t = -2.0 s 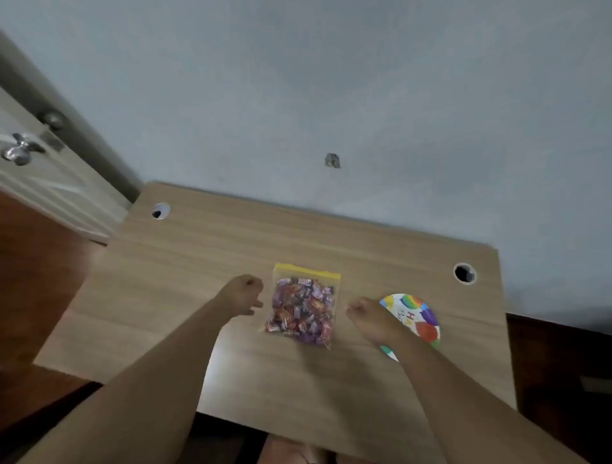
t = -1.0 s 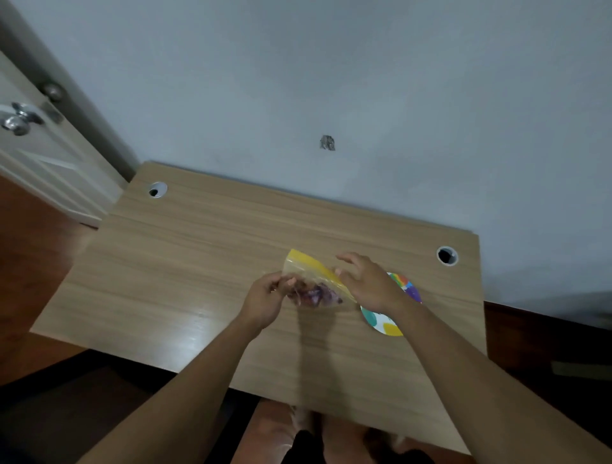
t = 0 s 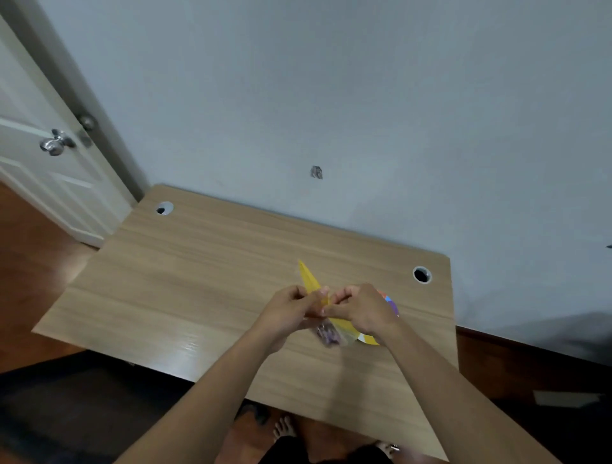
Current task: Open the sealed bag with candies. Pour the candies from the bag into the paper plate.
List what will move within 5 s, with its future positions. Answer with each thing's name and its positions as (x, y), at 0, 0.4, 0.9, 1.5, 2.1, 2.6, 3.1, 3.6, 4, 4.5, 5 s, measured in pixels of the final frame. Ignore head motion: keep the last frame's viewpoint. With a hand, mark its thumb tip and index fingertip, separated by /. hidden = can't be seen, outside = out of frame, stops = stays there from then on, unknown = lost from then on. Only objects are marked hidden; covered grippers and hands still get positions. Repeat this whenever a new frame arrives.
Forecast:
clear zip bag with yellow seal: (327, 311) (323, 306) (311, 304) (331, 307) (371, 313) (387, 317) (382, 340) (377, 346) stops
left hand: (325, 290)/(318, 300) (313, 292)/(311, 302) (288, 287)/(290, 297) (278, 298)/(291, 284) (338, 298)/(348, 301) (373, 306)/(377, 300) (372, 338)/(373, 338) (364, 345)/(360, 344) (365, 350)/(360, 349) (380, 354)/(366, 352) (369, 356)/(361, 352)
right hand: (317, 314)/(333, 308) (314, 296)/(326, 301) (337, 286)/(344, 292) (352, 277)/(361, 280) (420, 258)/(393, 276) (402, 305)/(392, 311) (386, 342)/(388, 349) (382, 345)/(380, 348) (383, 350)/(384, 355) (382, 351)/(385, 360) (383, 349)/(389, 362)

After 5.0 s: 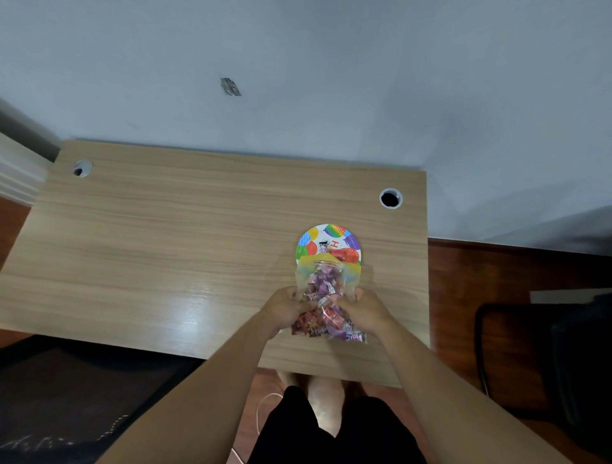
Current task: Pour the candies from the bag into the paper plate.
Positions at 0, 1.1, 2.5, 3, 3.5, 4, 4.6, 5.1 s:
clear zip bag with yellow seal: (328, 298) (325, 295) (325, 293) (323, 290) (323, 285) (324, 283) (321, 284) (323, 267)
left hand: (318, 305)/(313, 300) (308, 293)/(309, 295) (314, 301)/(314, 294) (312, 288)/(311, 286) (315, 286)/(314, 286) (315, 280)/(315, 283) (316, 281)/(314, 285) (296, 261)/(302, 264)
right hand: (333, 296)/(342, 307) (334, 292)/(339, 297) (333, 287)/(337, 288) (327, 292)/(334, 290) (330, 289)/(333, 282) (331, 286)/(331, 285) (330, 289)/(328, 283) (338, 265)/(338, 271)

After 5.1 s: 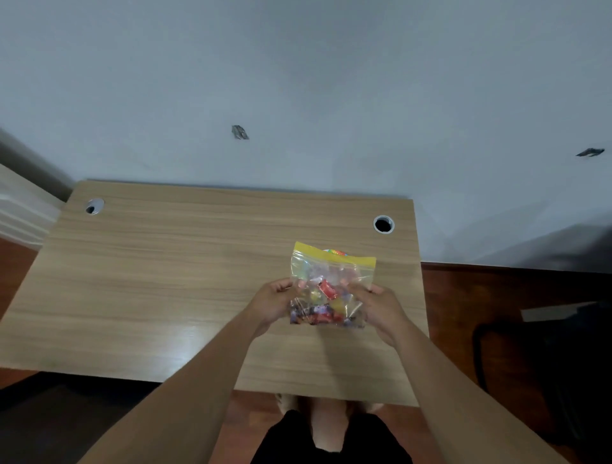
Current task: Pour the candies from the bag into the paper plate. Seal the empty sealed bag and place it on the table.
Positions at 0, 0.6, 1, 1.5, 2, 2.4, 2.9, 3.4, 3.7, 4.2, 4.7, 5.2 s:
clear zip bag with yellow seal: (331, 287) (290, 242) (251, 220) (236, 229) (242, 227) (240, 225) (242, 226) (226, 220) (212, 210) (211, 229) (201, 261) (203, 282)
left hand: (306, 281)/(311, 285) (230, 223)/(243, 228) (182, 200)/(179, 205) (177, 206)/(178, 211) (158, 194)/(162, 201) (154, 186)/(157, 195) (155, 192)/(156, 200) (135, 187)/(139, 196) (106, 185)/(114, 193) (109, 208)/(114, 212) (114, 255)/(119, 261) (124, 274)/(128, 271)
right hand: (344, 284)/(345, 290) (308, 243)/(305, 252) (277, 227)/(279, 211) (177, 220)/(193, 211) (176, 208)/(188, 213) (166, 201)/(182, 214) (162, 202)/(178, 211) (185, 211)/(203, 215) (203, 211)/(224, 220) (204, 223)/(235, 236) (192, 254)/(223, 253) (215, 275)/(218, 280)

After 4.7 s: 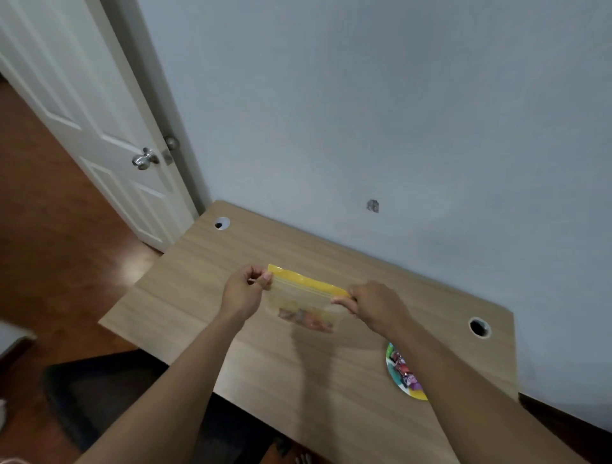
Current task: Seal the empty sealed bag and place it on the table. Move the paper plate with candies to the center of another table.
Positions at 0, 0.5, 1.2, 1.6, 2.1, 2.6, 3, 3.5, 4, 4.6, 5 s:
clear zip bag with yellow seal: (305, 300) (293, 320) (297, 305) (297, 305) (297, 305) (297, 305) (297, 305) (297, 305) (297, 305) hidden hidden
colorful birthday paper plate: (413, 368) (413, 368) (413, 368) (413, 368) (415, 363) (421, 364) (445, 365) (518, 418) outside hidden hidden
left hand: (266, 276)/(267, 282) (255, 292)/(257, 290) (341, 315)/(345, 314) (375, 338)/(379, 336) (385, 355)/(388, 351) (388, 353)/(391, 352) (409, 348)/(408, 347) (473, 380)/(478, 381) outside outside unknown
right hand: (332, 298)/(355, 307) (327, 320)/(327, 326) (444, 367)/(441, 365) (464, 389)/(460, 390) (446, 384)/(445, 384) (454, 383)/(453, 386) (483, 391)/(483, 393) outside outside unknown

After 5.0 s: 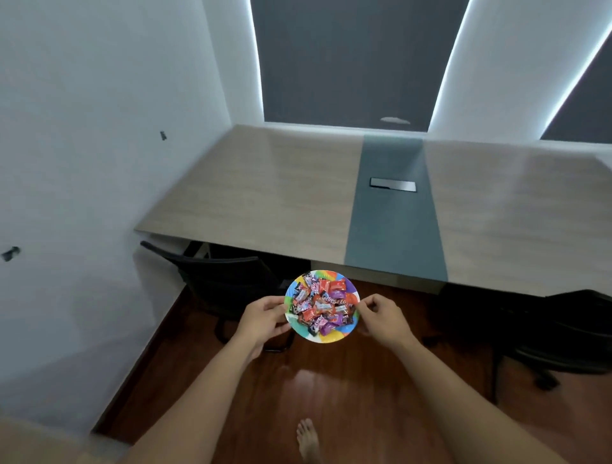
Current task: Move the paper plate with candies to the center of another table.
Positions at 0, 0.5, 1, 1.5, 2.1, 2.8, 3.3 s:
colorful birthday paper plate: (322, 306) (365, 249) (387, 214) (399, 189) (393, 173) (392, 180) (392, 183)
left hand: (286, 304)/(290, 302) (335, 242)/(337, 242) (362, 210)/(364, 211) (378, 188)/(379, 187) (373, 170)/(375, 171) (375, 178)/(377, 178) (376, 181)/(375, 182)
right hand: (356, 301)/(359, 311) (394, 252)/(396, 260) (414, 216)/(414, 223) (423, 189)/(423, 195) (413, 176)/(413, 181) (409, 182)/(409, 186) (410, 185)/(408, 188)

